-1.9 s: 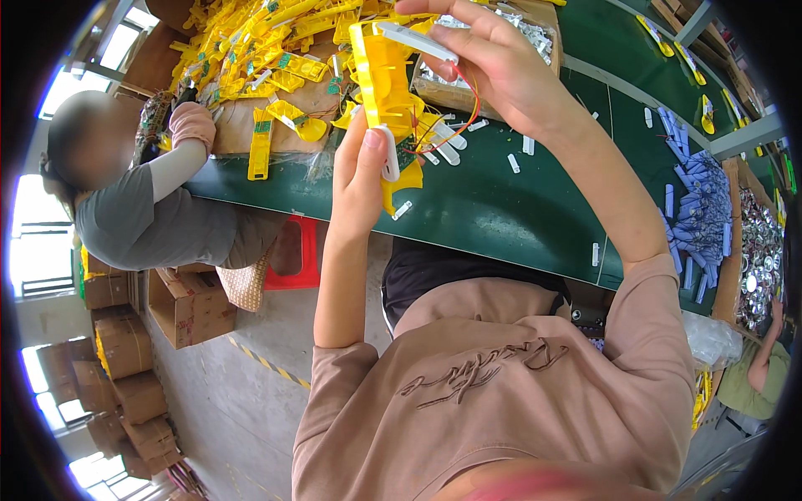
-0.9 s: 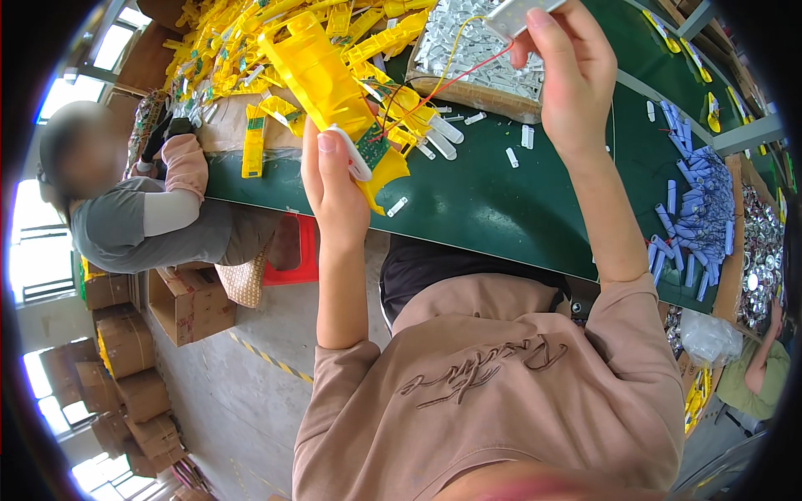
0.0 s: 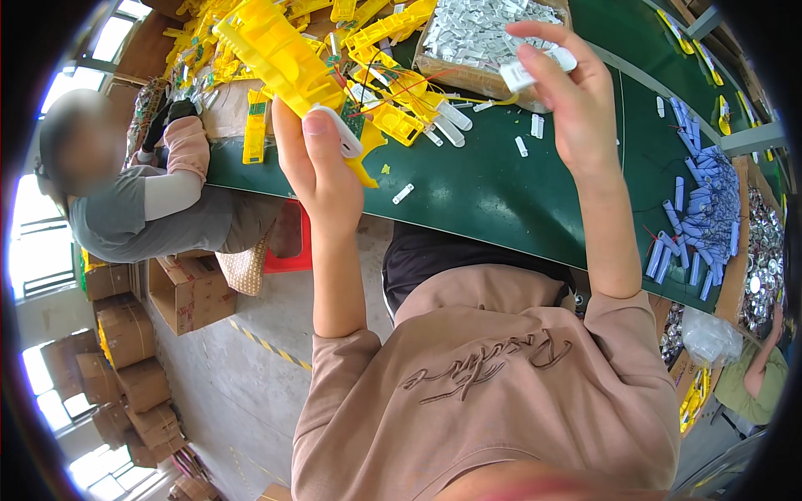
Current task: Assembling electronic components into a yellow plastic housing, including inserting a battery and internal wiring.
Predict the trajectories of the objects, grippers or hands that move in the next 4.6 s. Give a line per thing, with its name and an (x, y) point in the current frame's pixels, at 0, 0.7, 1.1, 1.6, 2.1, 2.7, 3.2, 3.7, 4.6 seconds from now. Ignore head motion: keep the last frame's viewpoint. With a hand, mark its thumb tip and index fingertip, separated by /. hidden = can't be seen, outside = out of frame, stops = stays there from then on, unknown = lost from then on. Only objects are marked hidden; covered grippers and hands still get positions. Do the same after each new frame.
yellow plastic housing with circuit board: (305, 85) (333, 90) (408, 93) (455, 122) (529, 127) (510, 110) (480, 89) (454, 72) (443, 67)
white wired light panel: (538, 69) (538, 26) (476, 61) hidden hidden hidden hidden hidden hidden
left hand: (299, 111)/(310, 78) (338, 114)/(347, 84) (411, 131)/(399, 84) (454, 152)/(459, 110) (501, 130)/(529, 120) (472, 107)/(490, 99) (454, 91)/(470, 63) (438, 89)/(438, 59) (429, 81)/(422, 50)
right hand: (528, 51)/(515, 30) (548, 22)/(527, 15) (486, 65)/(455, 23) (513, 74)/(497, 5) (596, 56)/(524, 53) (539, 63)/(512, 47) (558, 91)/(530, 69) (484, 121)/(502, 115) (482, 102)/(493, 93)

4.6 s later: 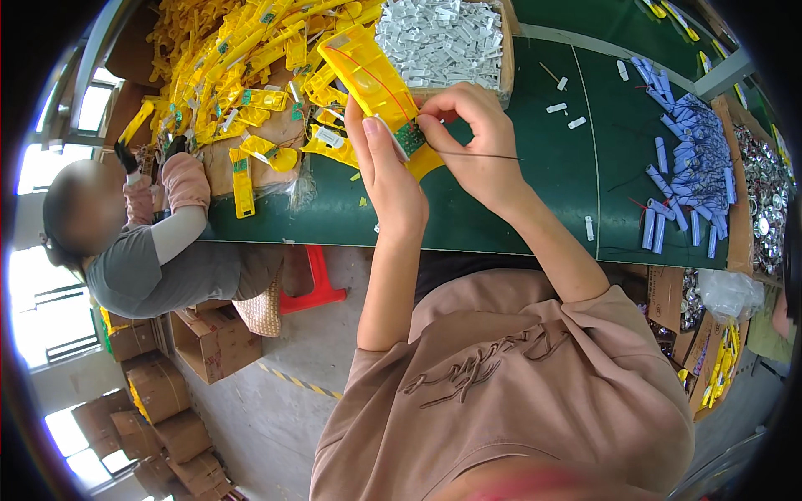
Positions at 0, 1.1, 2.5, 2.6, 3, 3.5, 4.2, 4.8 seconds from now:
yellow plastic housing with circuit board: (380, 100) (373, 90) (451, 72) (457, 80) (467, 81) (481, 102) (470, 117) (429, 129)
blue cylindrical battery: hidden hidden hidden hidden (627, 125) (518, 107) (481, 122) (426, 113)
left hand: (368, 118)/(360, 88) (366, 107)/(360, 79) (460, 93)/(446, 59) (463, 99)/(450, 65) (476, 108)/(464, 72) (497, 138)/(477, 91) (489, 135)/(473, 102) (434, 142)/(435, 121)
right hand: (425, 123)/(433, 112) (415, 118)/(422, 112) (622, 105)/(621, 98) (647, 126)/(647, 116) (629, 120)/(629, 108) (521, 76)/(517, 67) (475, 79)/(481, 75) (557, 57)/(559, 49)

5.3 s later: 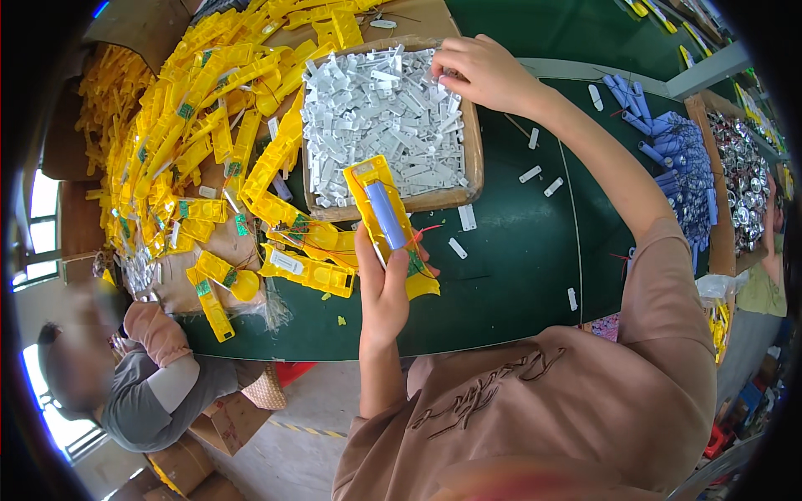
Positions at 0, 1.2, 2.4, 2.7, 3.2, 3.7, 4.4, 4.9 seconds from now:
yellow plastic housing with circuit board: (390, 225) (423, 252) (435, 245) (443, 249) (443, 255) (487, 169) (656, 58) (660, 54)
blue cylindrical battery: (386, 214) (427, 245) (442, 242) (453, 248) (448, 250) (490, 152) (654, 47) (655, 38)
small white plastic clip: hidden (456, 232) (499, 210) (455, 233) (448, 219) (476, 110) hidden hidden
yellow plastic housing with circuit board: hidden hidden hidden hidden hidden hidden (242, 144) (192, 123)
left hand: (396, 250)/(384, 213) (440, 325)/(420, 269) (450, 305)/(427, 257) (455, 314)/(435, 261) (454, 318)/(441, 260) (507, 216)/(463, 157) (249, 165)/(226, 172) (209, 152)/(188, 158)
right hand: (446, 76)/(442, 71) (466, 241)/(446, 231) (513, 219)/(495, 200) (471, 238)/(463, 208) (455, 231)/(468, 223) (510, 150)/(485, 156) (655, 39)/(652, 41) outside

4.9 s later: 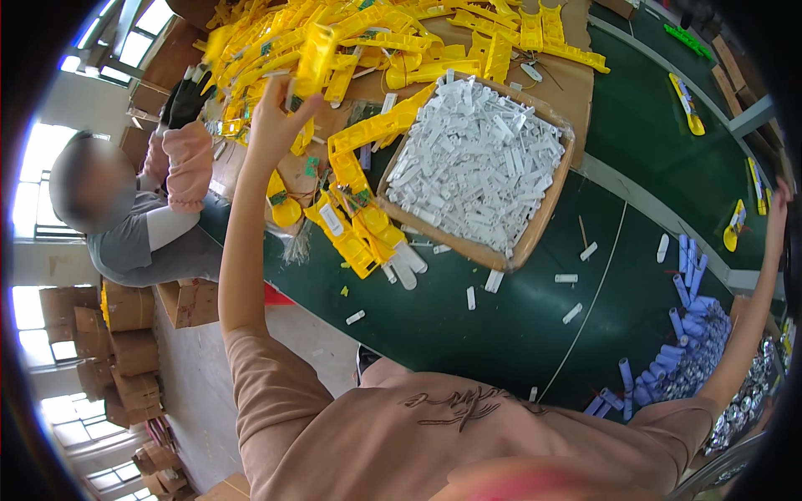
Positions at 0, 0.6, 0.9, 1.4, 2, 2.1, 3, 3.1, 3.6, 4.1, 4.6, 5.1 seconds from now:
yellow plastic housing with circuit board: (313, 63) (377, 272) (260, 241) (258, 196) (246, 200) (246, 193) (278, 233) (282, 227) (299, 229) (375, 265) (388, 317) (395, 327)
white wired light panel: hidden (425, 375) (428, 377) (346, 401) (362, 217) (357, 317) (308, 279) (323, 278) (356, 221) (380, 227) (414, 242) hidden
left hand: (314, 97)/(294, 90) (278, 249)/(397, 189) (197, 252)/(244, 206) (236, 219)/(281, 179) (225, 208)/(264, 183) (233, 210)/(265, 186) (231, 225)/(286, 191) (231, 217)/(290, 190) (260, 226)/(318, 204) (371, 284)/(379, 266) (343, 318)/(409, 291) (351, 313)/(411, 294)
right hand: (771, 181)/(768, 169) (395, 326)/(378, 312) (409, 356)/(394, 335) (337, 418)/(334, 351) (342, 219)/(341, 171) (321, 310)/(285, 258) (299, 276)/(273, 267) (299, 283)/(282, 263) (340, 275)/(384, 125) (392, 241)/(389, 171) (420, 279)/(412, 251) (423, 327)/(414, 267)

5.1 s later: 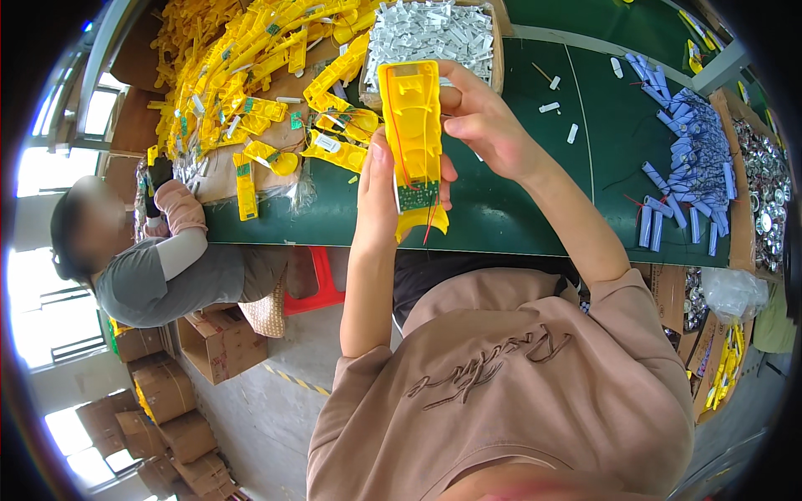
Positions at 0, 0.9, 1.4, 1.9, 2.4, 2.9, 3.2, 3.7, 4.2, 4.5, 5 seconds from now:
yellow plastic housing with circuit board: (415, 148) (374, 126) (368, 118) (344, 111) (414, 118) (446, 121) (444, 123) (458, 133) (459, 142) (457, 151) (451, 134)
blue cylindrical battery: hidden hidden hidden hidden hidden hidden (592, 112) (566, 108) (468, 135) (460, 136) (460, 121)
left hand: (368, 137)/(419, 129) (356, 134)/(365, 111) (373, 129)/(362, 105) (373, 128)/(344, 101) (431, 140)/(416, 101) (458, 147)/(454, 106) (457, 150)/(454, 112) (470, 162)/(464, 125) (478, 172)/(463, 124) (473, 167)/(469, 130) (468, 156)/(453, 116)
right hand: (439, 125)/(408, 77) (409, 140)/(420, 139) (404, 142)/(404, 136) (392, 149)/(398, 137) (597, 115)/(596, 108) (649, 88)/(648, 81) (601, 112)/(597, 103) (557, 98)/(563, 61) (458, 115)/(464, 102) (449, 100)/(455, 94) (455, 132)/(480, 137)

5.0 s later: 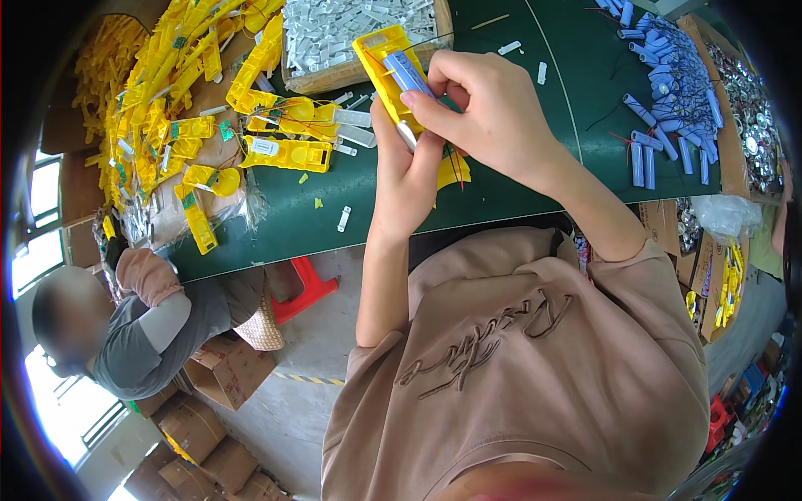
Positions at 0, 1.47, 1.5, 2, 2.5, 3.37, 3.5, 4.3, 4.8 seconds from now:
yellow plastic housing with circuit board: (403, 103) (405, 114) (405, 114) (401, 124) (403, 117) (407, 128) (348, 141) (324, 144) (364, 154)
blue cylindrical battery: (411, 85) (408, 97) (408, 97) (398, 98) (409, 92) (404, 108) (336, 124) (318, 132) (373, 155)
small white plastic clip: hidden hidden hidden hidden hidden hidden hidden (362, 15) (381, 73)
left hand: (429, 124)/(401, 81) (431, 140)/(405, 86) (430, 140)/(405, 86) (426, 136)/(404, 92) (429, 134)/(402, 88) (416, 144)/(400, 106) (363, 154)/(353, 119) (346, 162)/(323, 121) (400, 199)/(356, 136)
right hand: (409, 101)/(439, 99) (399, 94)/(431, 100) (398, 94)/(430, 99) (389, 93)/(417, 99) (397, 93)/(426, 95) (403, 85)/(421, 87) (434, 30)/(452, 34) (378, 21)/(379, 27) (409, 70)/(406, 60)

